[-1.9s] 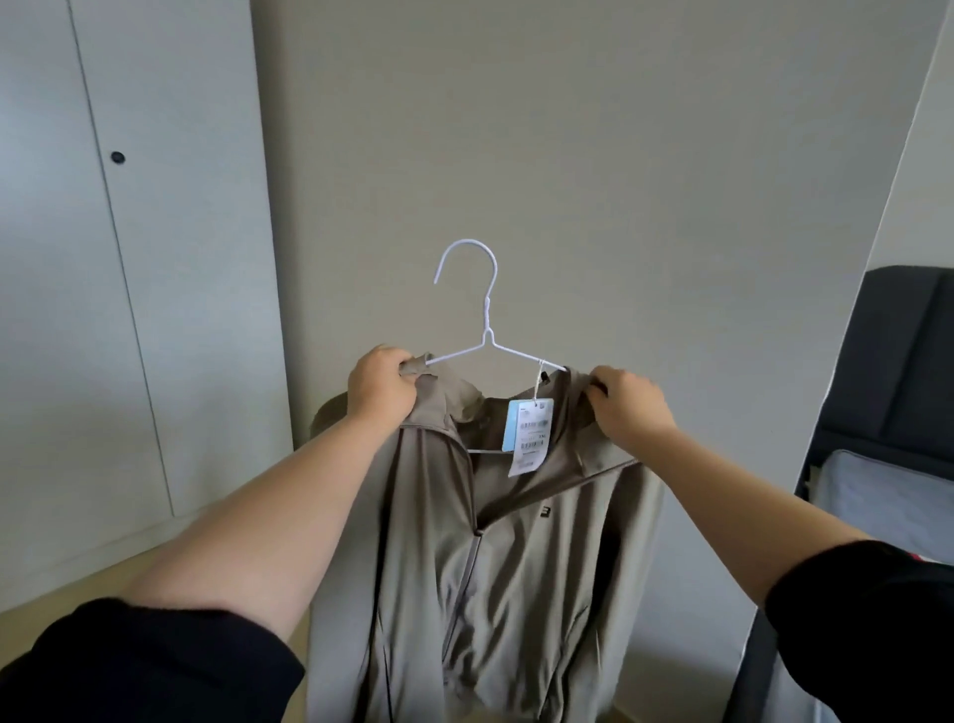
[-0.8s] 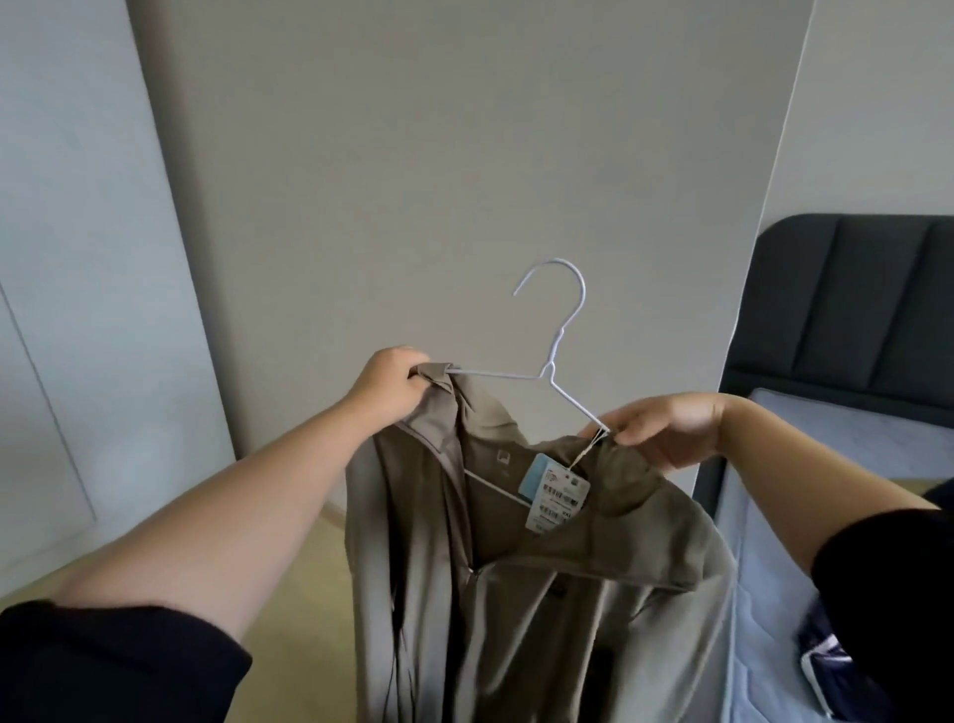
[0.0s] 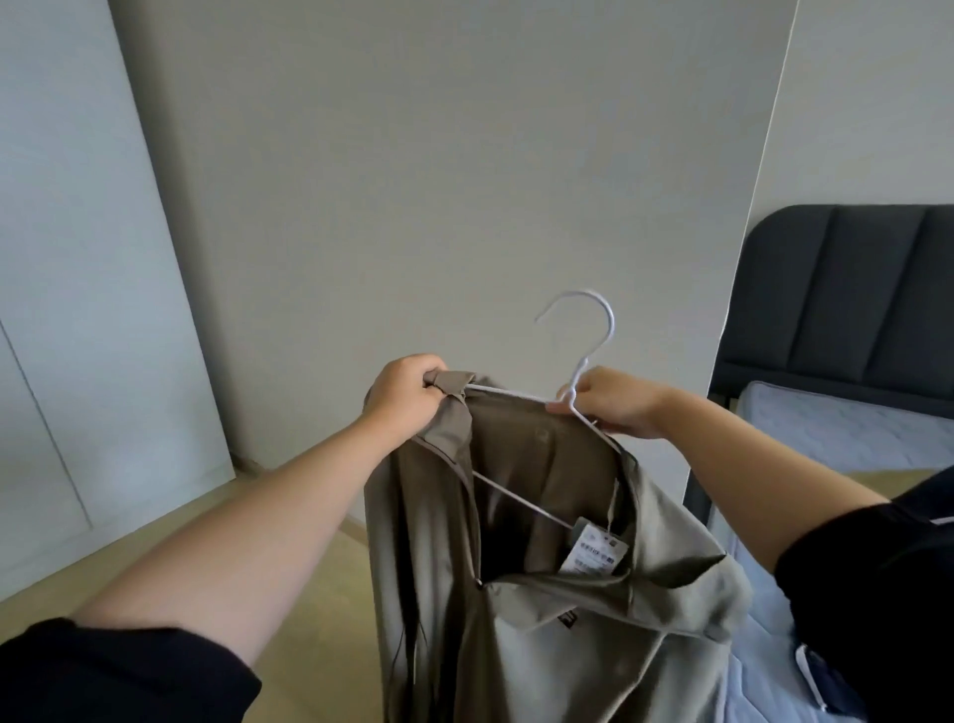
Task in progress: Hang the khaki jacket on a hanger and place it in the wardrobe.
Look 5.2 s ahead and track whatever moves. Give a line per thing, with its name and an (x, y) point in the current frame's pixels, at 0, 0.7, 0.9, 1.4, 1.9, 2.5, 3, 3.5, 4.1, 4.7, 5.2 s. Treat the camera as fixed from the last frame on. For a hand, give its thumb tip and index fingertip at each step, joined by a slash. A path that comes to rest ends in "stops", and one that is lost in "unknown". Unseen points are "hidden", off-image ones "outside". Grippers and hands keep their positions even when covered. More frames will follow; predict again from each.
khaki hooded zip jacket: (529, 626) (592, 567) (686, 532) outside outside outside outside outside outside outside outside
white wire hanger: (572, 395) (643, 262) (792, 128) outside outside (836, 633) stops
left hand: (429, 388)/(443, 391) (491, 319)/(498, 303) (567, 225)/(584, 199) (890, 50)/(923, 25) (776, 492)/(773, 492) (810, 704)/(811, 669) outside outside outside outside outside
right hand: (546, 412)/(552, 431) (756, 317)/(752, 347) outside unknown

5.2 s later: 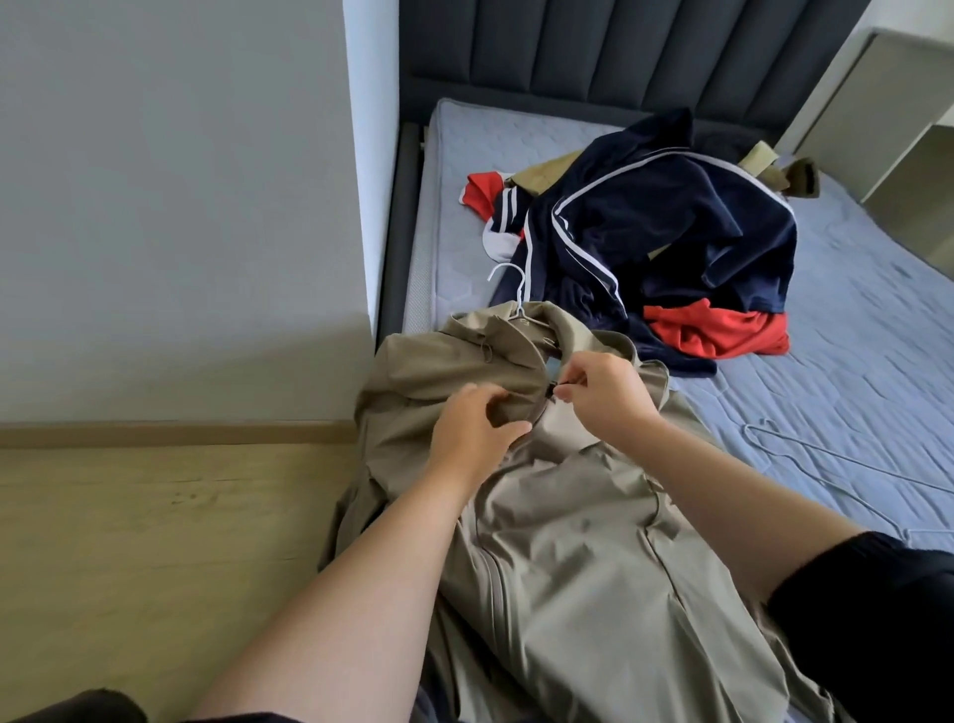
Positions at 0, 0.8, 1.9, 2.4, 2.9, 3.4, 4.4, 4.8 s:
khaki hooded zip jacket: (559, 522) (553, 530) (548, 528) (537, 515) (543, 513) (463, 439) hidden hidden
white wire hanger: (519, 310) (519, 310) (519, 310) (519, 310) (527, 317) (399, 130) hidden hidden
left hand: (528, 422)/(510, 401) (512, 439)/(495, 440) (509, 445)/(486, 452) (494, 434)/(489, 444) (511, 418)/(504, 405) (415, 316)/(389, 275) unknown
right hand: (559, 387)/(563, 391) (574, 366)/(581, 373) (550, 369)/(550, 374) (543, 359)/(547, 340) (533, 336)/(556, 368) (405, 165)/(456, 221) unknown

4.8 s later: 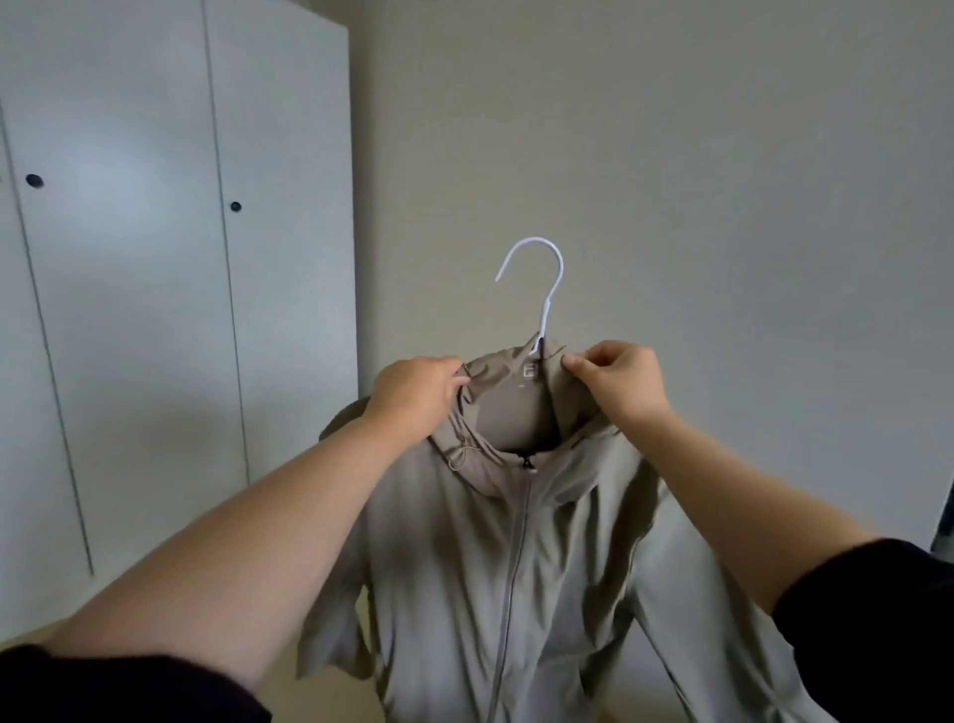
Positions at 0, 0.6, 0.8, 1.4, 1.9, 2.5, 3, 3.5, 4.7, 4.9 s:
khaki hooded zip jacket: (514, 574) (478, 571) (462, 578) (422, 535) (419, 589) (474, 626) (517, 608) (516, 683) (534, 693) (509, 664)
white wire hanger: (538, 340) (465, 350) (453, 332) (386, 279) (464, 356) (474, 405) (534, 378) (560, 443) (553, 459) (516, 430)
left hand: (461, 369)/(441, 385) (376, 379)/(376, 393) (365, 367)/(362, 386) (303, 344)/(309, 355) (385, 381)/(362, 354) (417, 390)/(427, 376) (447, 388)/(418, 404) (459, 400)/(433, 427) (449, 440)/(427, 474) (413, 430)/(400, 465)
right hand: (563, 356)/(576, 375) (594, 369)/(587, 368) (568, 443)/(565, 454) (546, 403)/(557, 378) (509, 392)/(519, 415) (534, 427)/(546, 444) (592, 412)/(605, 431) (540, 491)/(538, 523) (541, 466)/(543, 457) (539, 455)/(554, 491)

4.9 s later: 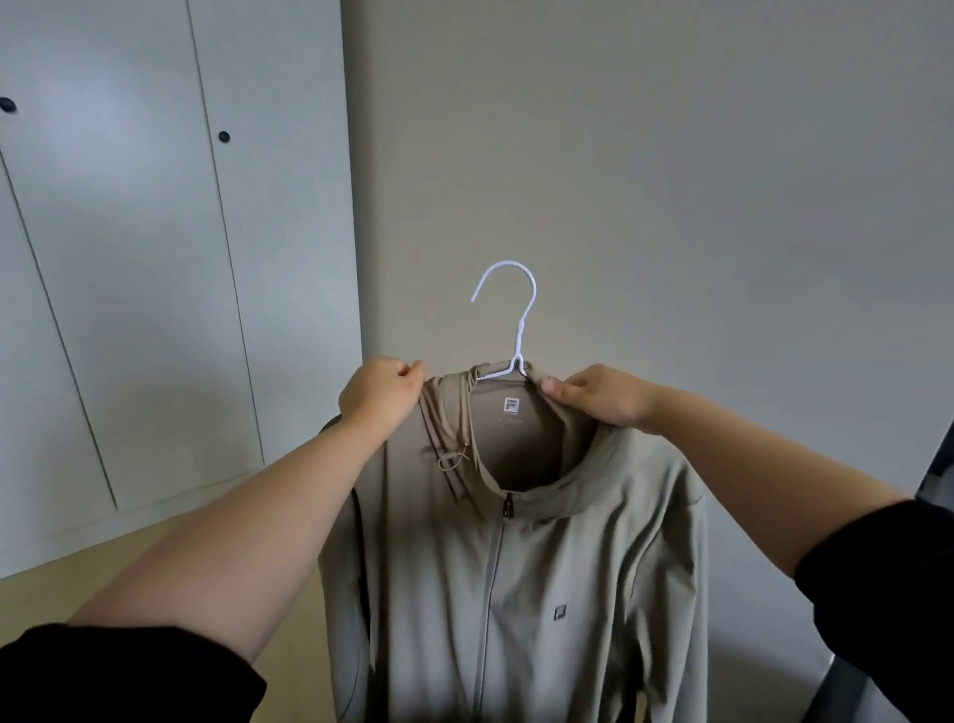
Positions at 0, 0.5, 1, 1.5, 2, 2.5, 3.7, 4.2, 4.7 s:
khaki hooded zip jacket: (507, 574) (477, 494) (380, 340) (200, 135) (22, 176) outside outside (33, 205) (76, 198)
white wire hanger: (517, 359) (492, 340) (384, 235) (160, 33) outside outside outside (46, 147) (72, 131)
white wardrobe door with black knob: (122, 231) (122, 231) (122, 231) (122, 231) (122, 231) (122, 231) (52, 50) (171, 60) (205, 100)
left hand: (413, 360)/(400, 393) (380, 374)/(386, 383) (340, 255)/(331, 260) outside outside outside outside (73, 111)/(79, 125) (70, 100)/(70, 88)
right hand: (540, 382)/(554, 419) (521, 359)/(531, 374) (408, 249)/(416, 253) (196, 69)/(212, 88) outside outside (7, 73)/(21, 89) (192, 96)/(195, 102) (233, 148)/(243, 158)

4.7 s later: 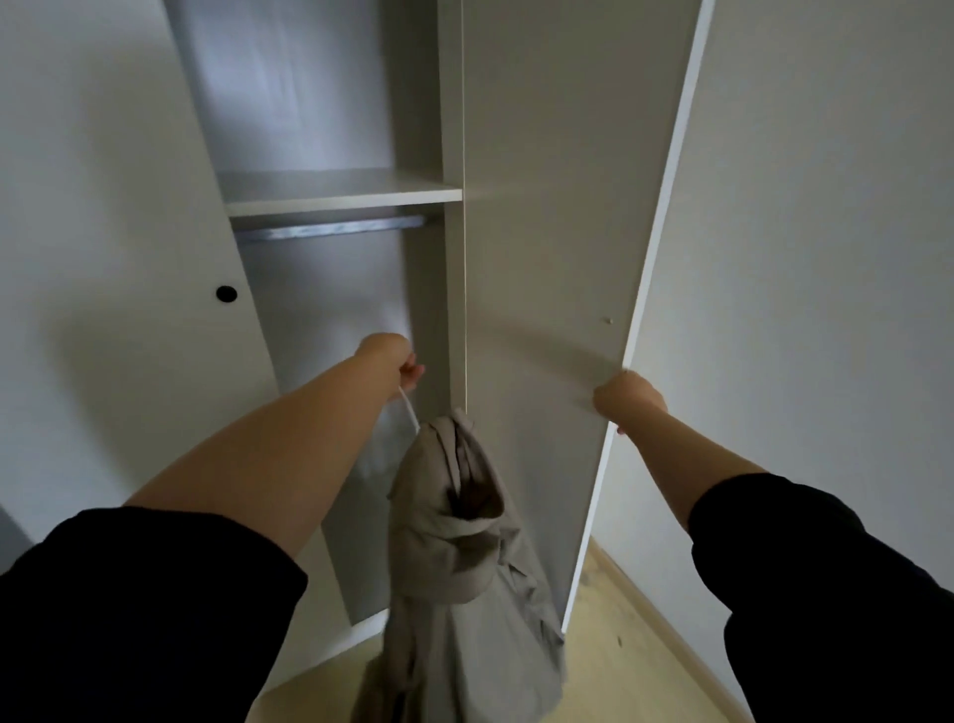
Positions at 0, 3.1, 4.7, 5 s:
khaki hooded zip jacket: (462, 596) outside (128, 398) (97, 393)
white wire hanger: (416, 425) outside (97, 264) (87, 273)
white wardrobe door with black knob: (112, 298) outside outside outside
left hand: (401, 356)/(412, 356) outside unknown
right hand: (609, 399)/(607, 396) outside (161, 314)/(153, 323) (155, 303)/(149, 306)

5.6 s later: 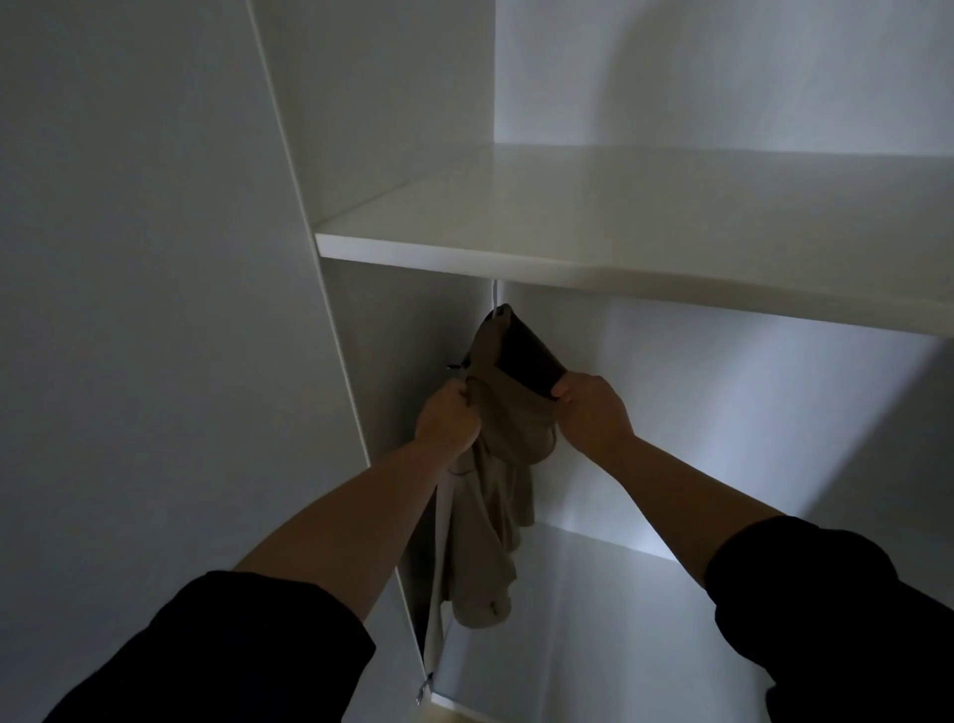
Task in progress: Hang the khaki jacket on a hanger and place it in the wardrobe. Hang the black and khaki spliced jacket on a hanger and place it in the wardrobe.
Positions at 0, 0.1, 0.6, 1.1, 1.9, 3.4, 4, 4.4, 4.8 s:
khaki hooded zip jacket: (484, 477) (492, 485) (528, 542) outside hidden hidden hidden hidden hidden
left hand: (469, 404)/(466, 404) (480, 415)/(476, 401) (568, 510)/(561, 452) outside unknown
right hand: (568, 400)/(556, 399) (573, 415)/(567, 421) (652, 530)/(655, 488) outside unknown

